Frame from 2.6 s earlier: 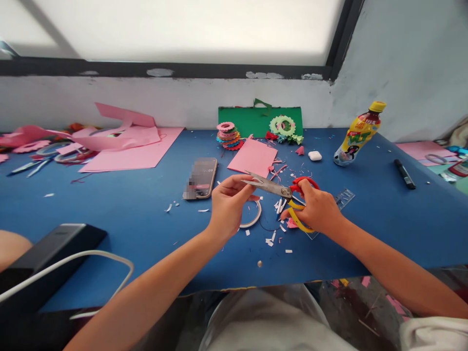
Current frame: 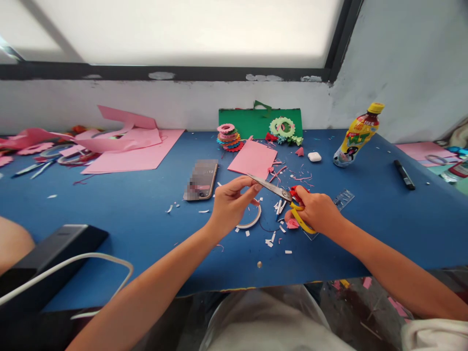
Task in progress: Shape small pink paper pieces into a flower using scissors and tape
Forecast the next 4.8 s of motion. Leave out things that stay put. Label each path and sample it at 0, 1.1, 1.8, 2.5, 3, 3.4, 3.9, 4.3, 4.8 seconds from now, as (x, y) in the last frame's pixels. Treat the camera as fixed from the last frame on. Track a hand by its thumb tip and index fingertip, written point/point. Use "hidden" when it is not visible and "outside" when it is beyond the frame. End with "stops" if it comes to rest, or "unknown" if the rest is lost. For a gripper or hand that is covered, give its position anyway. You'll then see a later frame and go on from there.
scissors with red and yellow handles: (285, 194) (286, 194) (284, 196) (300, 180) stops
small pink paper flower: (292, 222) (292, 222) (292, 222) (292, 222) (292, 222) (292, 222) (286, 211) (279, 204) (280, 208)
thin pink paper strip: (257, 182) (254, 185) (254, 186) (278, 206) (282, 206) hidden hidden hidden hidden
left hand: (260, 188)/(263, 186) (253, 188)/(257, 178) (253, 189)/(258, 184) (278, 208)/(275, 202) (278, 209)/(276, 204) (273, 202)/(270, 186) (275, 199)/(270, 199) (283, 208)/(272, 191) (282, 215)/(278, 196)
right hand: (284, 208)/(297, 200) (287, 204)/(298, 187) (285, 208)/(296, 189) (299, 188)/(301, 182) (290, 209)/(288, 207) (289, 215)/(287, 205) (287, 210)/(284, 191) (283, 210)/(286, 188) (285, 216)/(286, 192)

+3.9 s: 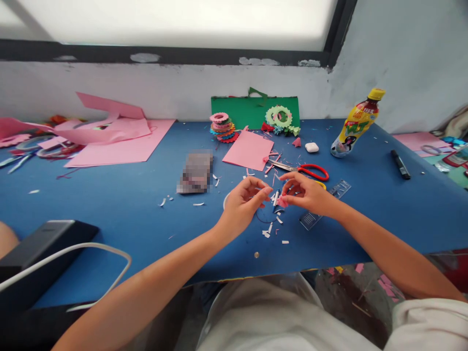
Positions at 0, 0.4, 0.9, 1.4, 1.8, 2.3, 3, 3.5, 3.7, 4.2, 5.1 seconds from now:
small pink paper flower: (282, 202) (275, 195) (276, 199) (278, 201) (274, 198) (275, 199) (272, 200) (273, 203) (273, 204) (270, 203) (271, 197)
left hand: (271, 190)/(265, 190) (279, 199)/(268, 181) (278, 206)/(274, 187) (277, 203)/(273, 190) (275, 198)/(269, 187) (276, 200)/(270, 188) (280, 204)/(273, 190) (279, 209)/(275, 196) (277, 211)/(276, 196) (271, 209)/(275, 197) (277, 202)/(271, 189)
right hand: (283, 201)/(280, 182) (279, 200)/(282, 179) (281, 207)/(282, 183) (285, 205)/(285, 189) (285, 207)/(285, 206) (283, 207)/(282, 207) (281, 209)/(280, 207) (280, 212)/(278, 208) (280, 212)/(276, 207) (280, 209)/(276, 204) (278, 201)/(275, 194)

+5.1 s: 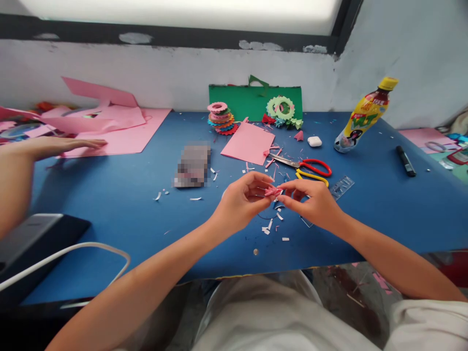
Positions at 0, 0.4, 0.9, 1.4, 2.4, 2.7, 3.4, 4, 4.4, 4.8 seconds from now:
left hand: (279, 198)/(273, 185) (279, 197)/(273, 184) (275, 200)/(273, 187) (276, 203)/(275, 190) (282, 199)/(279, 194) (282, 197)/(280, 195) (280, 194)/(282, 188) stops
right hand: (280, 198)/(277, 190) (281, 198)/(275, 192) (281, 203)/(274, 196) (283, 193)/(279, 189) (277, 205)/(287, 185) (285, 197)/(295, 182) (288, 197)/(287, 196) stops

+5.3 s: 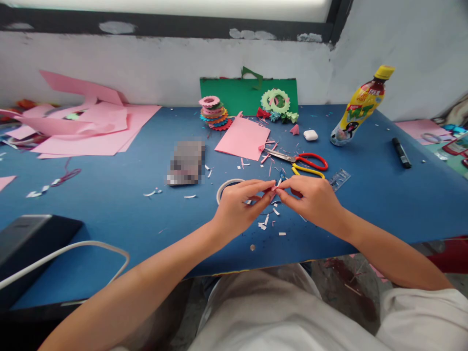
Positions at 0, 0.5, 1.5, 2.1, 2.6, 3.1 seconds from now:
left hand: (274, 194)/(278, 184) (273, 189)/(273, 180) (274, 193)/(278, 183) (270, 183)/(270, 174) (268, 187)/(271, 183) (271, 202)/(271, 203)
right hand: (280, 191)/(277, 192) (279, 188)/(277, 189) (277, 186)/(280, 190) (277, 187)/(275, 187) (276, 194)/(275, 193) (276, 202)/(276, 205)

